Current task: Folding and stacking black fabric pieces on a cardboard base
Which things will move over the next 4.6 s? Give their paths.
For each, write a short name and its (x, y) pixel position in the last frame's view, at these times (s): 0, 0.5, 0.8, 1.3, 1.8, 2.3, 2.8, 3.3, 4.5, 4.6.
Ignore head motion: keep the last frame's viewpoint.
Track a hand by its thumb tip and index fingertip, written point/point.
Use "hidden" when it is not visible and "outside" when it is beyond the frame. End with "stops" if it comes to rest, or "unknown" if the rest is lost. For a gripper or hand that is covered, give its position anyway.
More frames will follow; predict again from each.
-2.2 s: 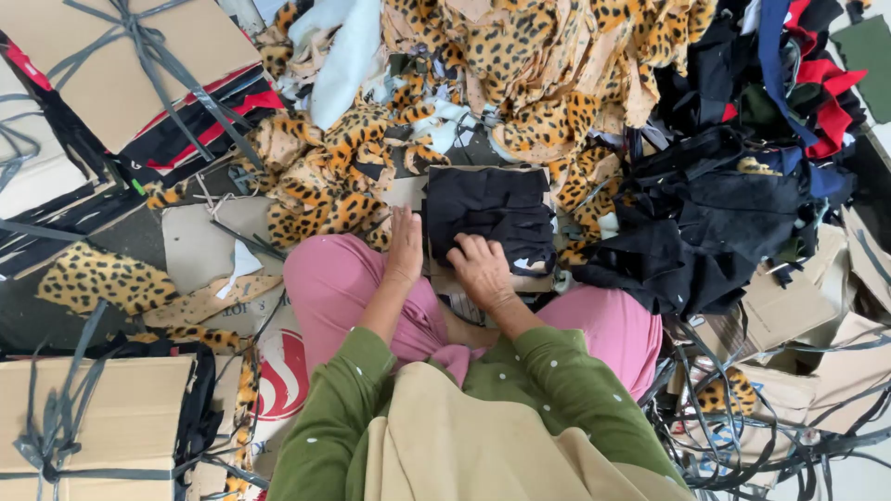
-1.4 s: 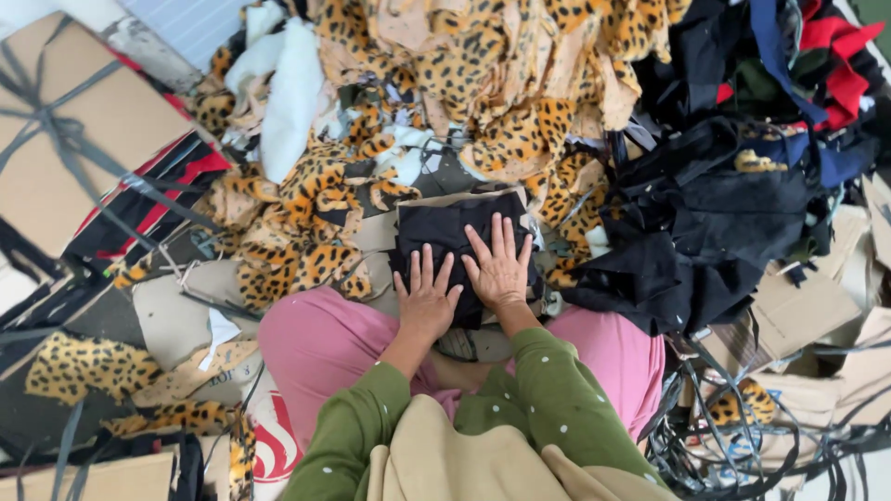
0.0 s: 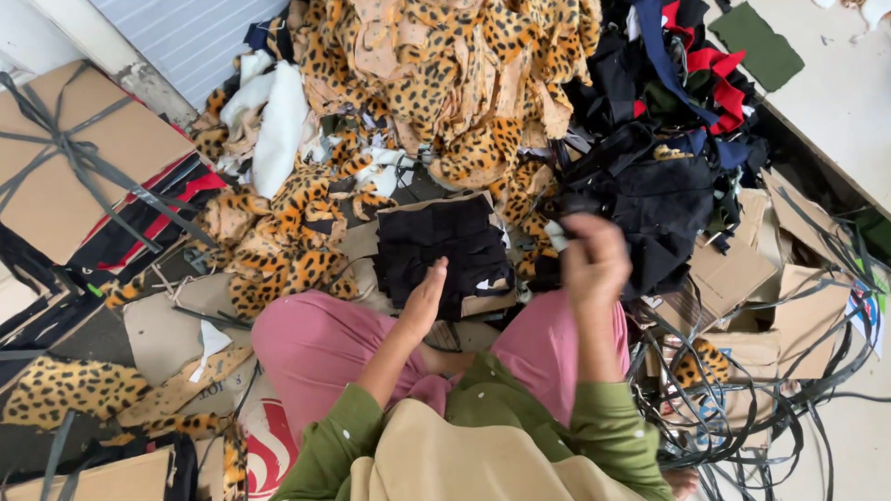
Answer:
black fabric piece: (574, 209) (444, 273) (435, 269) (428, 251) (432, 250) (434, 249) (434, 249) (434, 233) (435, 259) (435, 259)
left hand: (439, 272)/(442, 256) (381, 250)/(419, 245) (373, 254)/(406, 247) (404, 276)/(390, 237) (417, 270)/(418, 260) (425, 270)/(412, 232) (424, 265)/(422, 231) (434, 287)/(438, 260) (422, 317)/(417, 303) (422, 319)/(414, 299)
right hand: (576, 242)/(568, 222) (466, 302)/(442, 318) (488, 252)/(471, 270) (447, 268)/(440, 236) (448, 246)/(461, 229) (450, 253)/(445, 234) (440, 233)/(456, 231) (438, 193)/(444, 195) (432, 320)/(443, 349) (443, 303)/(440, 330)

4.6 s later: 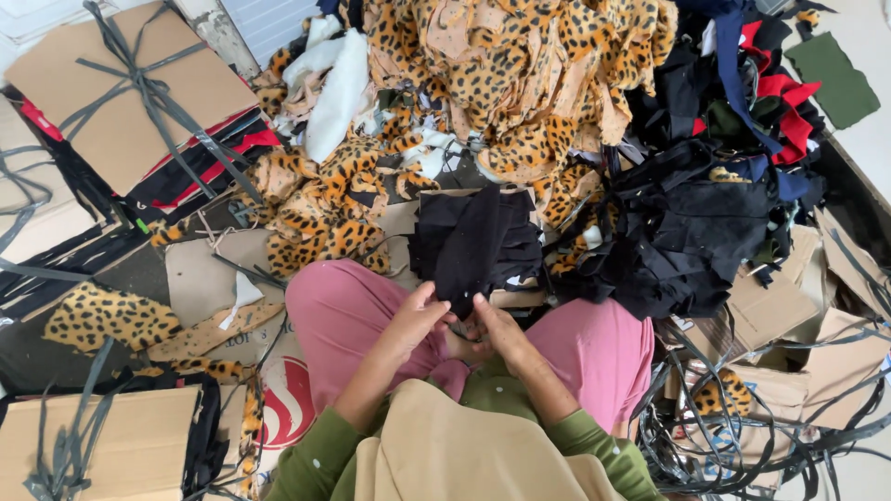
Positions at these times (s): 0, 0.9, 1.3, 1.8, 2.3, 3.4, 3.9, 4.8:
black fabric piece: (471, 248) (492, 248) (516, 253) (524, 242) (520, 239) (511, 239) stops
left hand: (450, 304)/(443, 284) (449, 315)/(453, 292) (484, 333)/(488, 320) (513, 323)/(505, 317) (511, 322)/(503, 328) (497, 307)/(500, 296) (489, 293)/(482, 264) (466, 299)/(458, 271)
right hand: (475, 292)/(466, 318) (536, 198)/(556, 163) (544, 201)/(554, 162) (537, 190)/(544, 151) (531, 194)/(532, 160) (484, 244)/(493, 210) (474, 245)/(486, 217) (542, 289)/(539, 280)

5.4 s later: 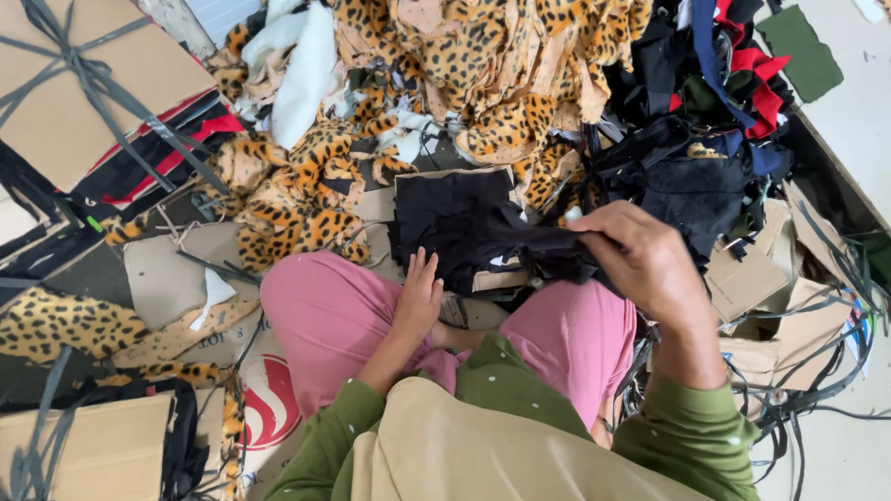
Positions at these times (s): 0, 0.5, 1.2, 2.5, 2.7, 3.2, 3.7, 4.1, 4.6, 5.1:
black fabric piece: (540, 242) (527, 198) (495, 171) (495, 227) (493, 223) (493, 223) (496, 213) stops
left hand: (443, 279)/(435, 252) (443, 277)/(435, 251) (441, 278)/(435, 252) (453, 294)/(455, 263) (452, 296)/(454, 264) (453, 297)/(455, 266) (450, 299)/(453, 264) (456, 289)/(455, 249) (459, 284)/(454, 237) (477, 294)/(474, 242)
right hand: (583, 235)/(569, 226) (555, 210)/(561, 199) (527, 178)/(528, 165) (489, 172)/(501, 163) (483, 172)/(491, 171) (473, 181)/(486, 174) (495, 164)/(511, 149) (463, 224)/(470, 193) (460, 223)/(465, 199) (531, 252)/(538, 230)

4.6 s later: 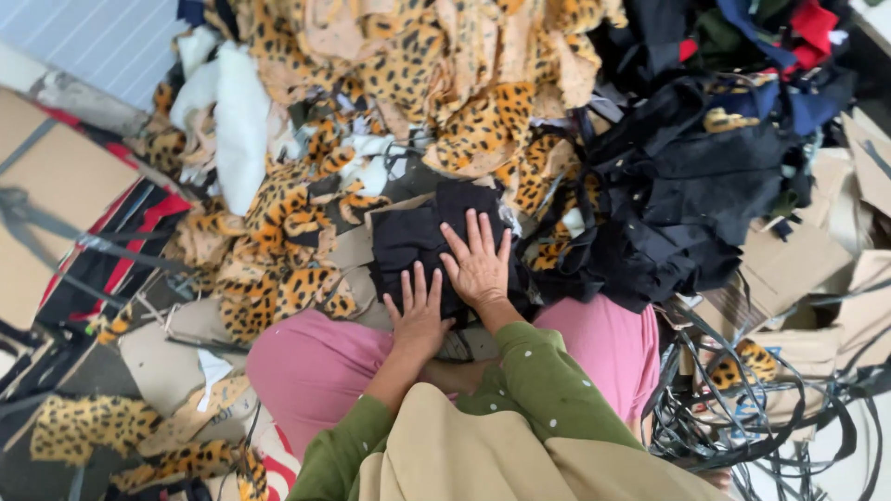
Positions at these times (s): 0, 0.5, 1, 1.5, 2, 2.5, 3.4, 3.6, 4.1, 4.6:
black fabric strip: hidden hidden (554, 292) (451, 337) (414, 344) (411, 378) (437, 306) (429, 293) (493, 258) (439, 302)
left hand: (452, 323)/(438, 273) (468, 340)/(455, 285) (504, 330)/(496, 276) (443, 350)/(449, 345) (348, 372)/(351, 353) (410, 392)/(409, 334) (381, 368)/(386, 318) (320, 360)/(318, 313) (395, 375)/(352, 302) (404, 362)/(411, 337)
right hand: (442, 256)/(444, 226) (522, 283)/(525, 260) (560, 288)/(565, 274) (457, 333)/(456, 320) (475, 326)/(475, 313) (419, 393)/(413, 381) (490, 290)/(492, 275) (540, 261)/(527, 245) (461, 308)/(427, 289) (440, 323)/(417, 308)

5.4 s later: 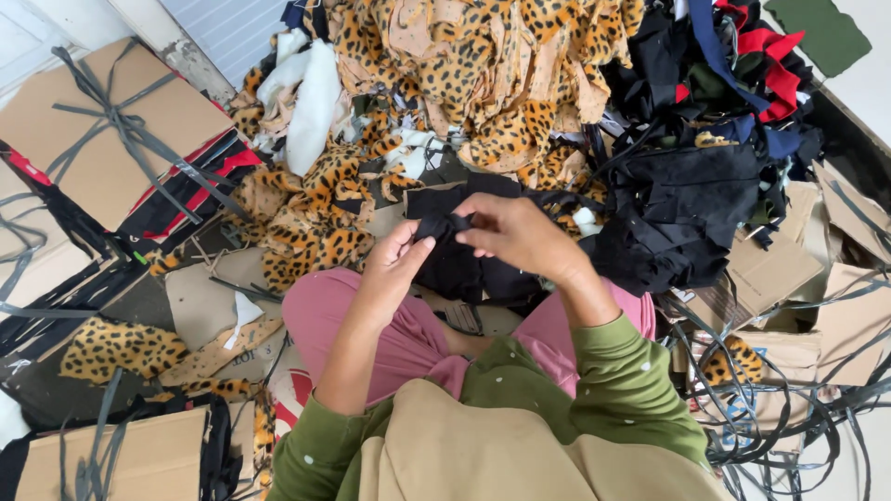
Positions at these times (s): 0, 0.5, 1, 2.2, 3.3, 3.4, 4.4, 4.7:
black fabric strip: (445, 228) (445, 230) (425, 240) (525, 240) (468, 223) stops
left hand: (434, 241)/(439, 226) (458, 252)/(448, 219) (451, 238)/(461, 225) (378, 288)/(390, 269) (381, 282)/(390, 265) (392, 279)/(397, 263) (464, 290)/(455, 252) (465, 294)/(454, 257)
right hand: (464, 241)/(454, 217) (458, 239)/(451, 210) (454, 302)/(466, 204) (552, 228)/(537, 207) (496, 234)/(499, 214) (498, 245)/(493, 235) (454, 238)/(453, 212) (453, 241)/(453, 216)

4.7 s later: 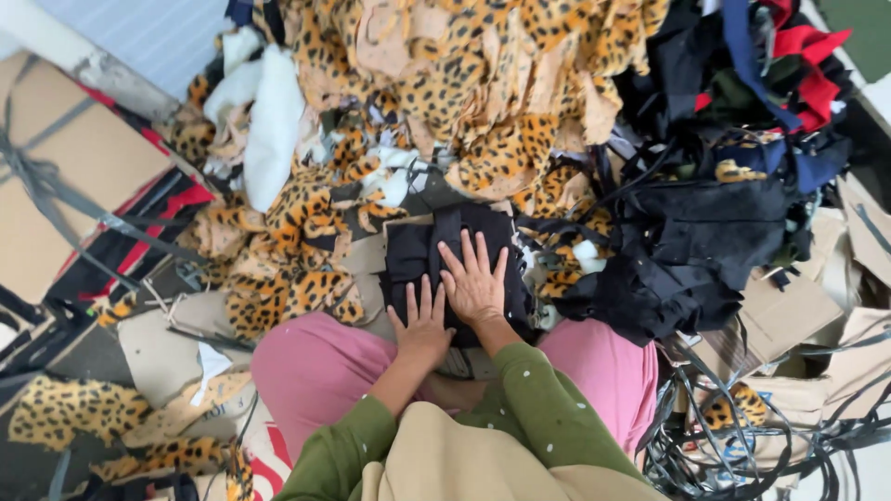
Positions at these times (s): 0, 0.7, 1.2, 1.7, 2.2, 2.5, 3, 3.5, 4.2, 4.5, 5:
black fabric strip: hidden (618, 274) (469, 342) (465, 343) (466, 339) (440, 342) (482, 313) (476, 314) (456, 354) (467, 324) (435, 325)
left hand: (453, 330)/(442, 288) (513, 346)/(515, 302) (462, 320)/(472, 308) (434, 340)/(449, 322) (404, 331)/(418, 313) (415, 326)/(427, 304) (413, 337)/(421, 312) (406, 331)/(414, 307) (445, 360)/(450, 326) (442, 348)/(440, 317) (374, 331)/(373, 302)
right hand: (441, 272)/(440, 244) (584, 306)/(586, 293) (469, 369)/(463, 359) (505, 304)/(480, 313) (523, 276)/(513, 266) (439, 349)/(440, 338) (512, 271)/(523, 271) (480, 293)/(484, 281) (462, 315)/(465, 308) (480, 292)/(485, 286) (455, 311)/(453, 306)

